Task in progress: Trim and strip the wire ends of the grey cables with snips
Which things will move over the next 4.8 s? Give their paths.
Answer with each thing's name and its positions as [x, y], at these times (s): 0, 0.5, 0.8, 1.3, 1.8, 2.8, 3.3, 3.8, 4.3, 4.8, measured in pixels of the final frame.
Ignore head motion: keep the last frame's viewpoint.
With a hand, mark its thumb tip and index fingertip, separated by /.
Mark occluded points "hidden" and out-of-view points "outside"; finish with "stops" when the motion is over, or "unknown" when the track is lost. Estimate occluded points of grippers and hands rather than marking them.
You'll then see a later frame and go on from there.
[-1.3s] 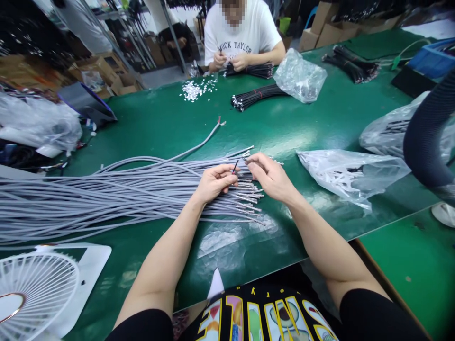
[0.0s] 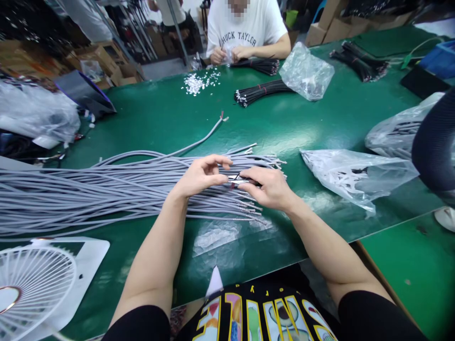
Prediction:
black snips: [249, 180] [244, 182] [246, 182] [287, 205] [309, 194] [270, 175] [272, 173] [271, 178] [272, 178] [266, 175]
grey cable with red wire tips: [226, 182] [226, 184] [229, 183] [249, 189] [242, 191] [239, 180] [240, 184] [243, 186] [243, 181] [243, 179]
left hand: [235, 182]/[236, 168] [236, 172]/[234, 174] [233, 166]/[231, 168] [246, 179]/[249, 173] [254, 193]/[255, 191] [247, 181]/[246, 180] [253, 190]/[254, 182] [253, 190]/[243, 194] [251, 181]/[252, 184] [252, 181]/[254, 179]
right hand: [239, 185]/[237, 178] [237, 187]/[236, 183] [241, 184]/[240, 183] [280, 203]/[273, 205] [294, 191]/[291, 197] [254, 182]/[250, 179] [256, 182]/[260, 186] [255, 186]/[257, 189] [257, 177]/[261, 184] [253, 172]/[252, 176]

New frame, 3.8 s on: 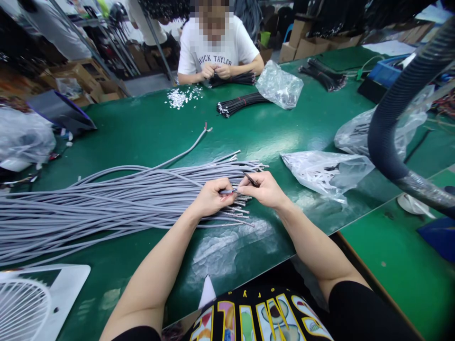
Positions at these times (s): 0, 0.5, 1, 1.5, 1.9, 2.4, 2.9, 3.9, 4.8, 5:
black snips: [252, 181] [253, 182] [248, 179] [280, 161] [281, 160] [296, 154] [266, 155] [246, 176] stops
grey cable with red wire tips: [227, 191] [228, 187] [228, 185] [206, 126] [224, 155] [228, 157] stops
grey cable with pale tip: hidden hidden hidden hidden hidden hidden [231, 164] [226, 177] stops
left hand: [237, 194]/[229, 199] [235, 186]/[236, 189] [236, 186]/[239, 184] [210, 131]/[211, 131] [211, 151]/[211, 152] [208, 165]/[203, 169] [215, 171]/[207, 174] [227, 178]/[230, 181] [227, 181]/[230, 173] [228, 181]/[232, 174]
right hand: [238, 190]/[241, 193] [240, 181]/[244, 188] [235, 177]/[236, 182] [268, 158]/[261, 157] [267, 158]/[260, 156] [278, 152]/[273, 150] [264, 157]/[253, 162] [240, 180]/[245, 183] stops

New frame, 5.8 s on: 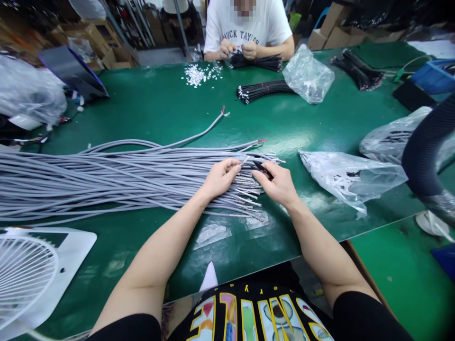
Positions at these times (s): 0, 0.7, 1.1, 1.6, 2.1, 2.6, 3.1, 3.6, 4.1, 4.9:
black snips: [261, 170] [256, 171] [255, 171] [256, 172] [270, 168] [267, 170] [267, 167] [268, 169] [276, 155] [266, 166]
grey cable with pale tip: [239, 164] [239, 166] [240, 167] [239, 169] [244, 168] [245, 167] [246, 170] hidden hidden hidden
left hand: [241, 166]/[243, 168] [241, 167]/[244, 170] [243, 170]/[244, 173] [243, 171]/[235, 183] [241, 169]/[238, 178] [241, 170]/[240, 172] [241, 170]/[240, 170] outside/[200, 327] [235, 182]/[238, 181] [240, 179]/[235, 186]
right hand: [252, 172]/[258, 178] [248, 173]/[255, 178] [247, 172]/[254, 178] [248, 173]/[256, 180] [260, 170]/[264, 175] [256, 173]/[261, 175] [254, 173]/[261, 165] [254, 173]/[257, 169] [273, 156]/[270, 163] [263, 169]/[256, 165]

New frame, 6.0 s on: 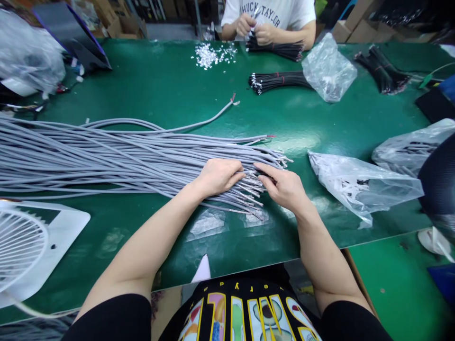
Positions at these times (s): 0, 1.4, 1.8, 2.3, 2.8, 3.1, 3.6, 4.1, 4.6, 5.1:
black snips: [264, 174] [263, 174] [276, 166] [267, 174] [265, 174] [263, 176] [263, 178] [265, 172] [268, 177] [257, 176]
left hand: [245, 174]/[238, 174] [246, 176]/[242, 175] [243, 168]/[244, 166] [242, 172]/[244, 172] [243, 176]/[244, 176] [243, 177]/[245, 178] [242, 177]/[244, 176] [242, 173]/[248, 173] [243, 172]/[256, 166] [243, 170]/[253, 160]
right hand: [260, 176]/[254, 163] [257, 176]/[250, 164] [268, 169]/[263, 155] [262, 176]/[258, 157] [258, 178]/[254, 158] [257, 179]/[252, 159] [256, 180]/[250, 162] [257, 177]/[251, 160] [259, 180]/[254, 160] [257, 178]/[245, 166]

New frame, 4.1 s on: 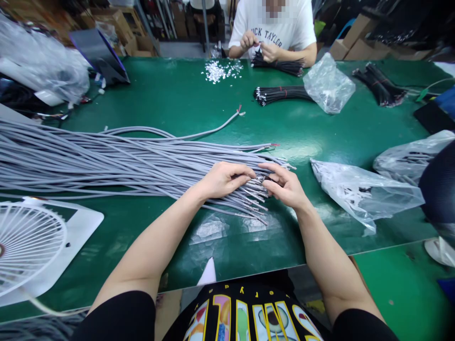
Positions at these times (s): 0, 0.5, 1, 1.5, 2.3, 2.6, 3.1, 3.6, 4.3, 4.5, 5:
black snips: [270, 178] [274, 182] [262, 181] [260, 184] [268, 181] [266, 182] [268, 187] [268, 189] [271, 181] [278, 176] [268, 179]
grey cable with pale tip: [252, 177] [254, 173] [252, 172] [253, 171] [249, 176] [249, 177] [248, 182] [249, 184] [251, 181] [251, 179] [249, 186]
left hand: [249, 178]/[255, 178] [249, 177]/[261, 172] [249, 175]/[259, 166] [250, 172]/[253, 162] [250, 178]/[252, 165] [250, 180]/[254, 166] [250, 186]/[256, 170] [249, 189]/[257, 171] [249, 184]/[254, 184] [249, 182]/[255, 180] [248, 190]/[261, 171]
right hand: [262, 182]/[257, 166] [265, 185]/[260, 166] [263, 183]/[251, 172] [260, 184]/[251, 181] [264, 181]/[260, 169] [263, 183]/[259, 171] [261, 188]/[254, 179] [258, 192]/[250, 182] [261, 182]/[255, 172] [265, 180]/[261, 171] [249, 188]/[247, 189]

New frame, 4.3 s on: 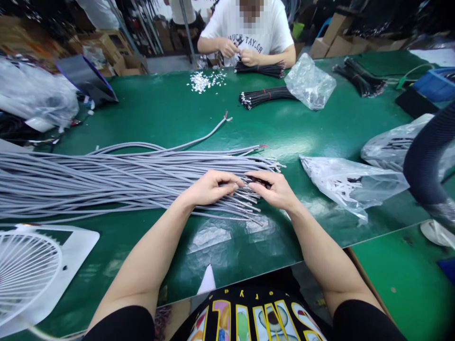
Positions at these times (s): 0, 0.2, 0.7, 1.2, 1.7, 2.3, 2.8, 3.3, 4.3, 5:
black snips: [259, 182] [266, 177] [256, 181] [249, 173] [257, 173] [246, 177] [255, 172] [260, 172] [261, 170] [262, 189]
grey cable with pale tip: [240, 185] [240, 183] [238, 189] [231, 179] [234, 170] [234, 166] [235, 170] [234, 169] [234, 168] [239, 173]
left hand: [238, 188]/[243, 187] [238, 186]/[244, 182] [236, 193]/[249, 174] [223, 177]/[229, 145] [233, 174]/[235, 147] [235, 171]/[238, 160] [233, 174]/[236, 153] [231, 171]/[233, 150] [237, 171]/[238, 171] [239, 172]/[236, 182]
right hand: [250, 184]/[244, 175] [254, 181]/[250, 173] [238, 191]/[238, 193] [228, 179]/[229, 186] [238, 173]/[233, 161] [239, 178]/[236, 184] [233, 175]/[232, 172] [239, 176]/[238, 168] [257, 174]/[250, 171] [252, 182]/[248, 189]

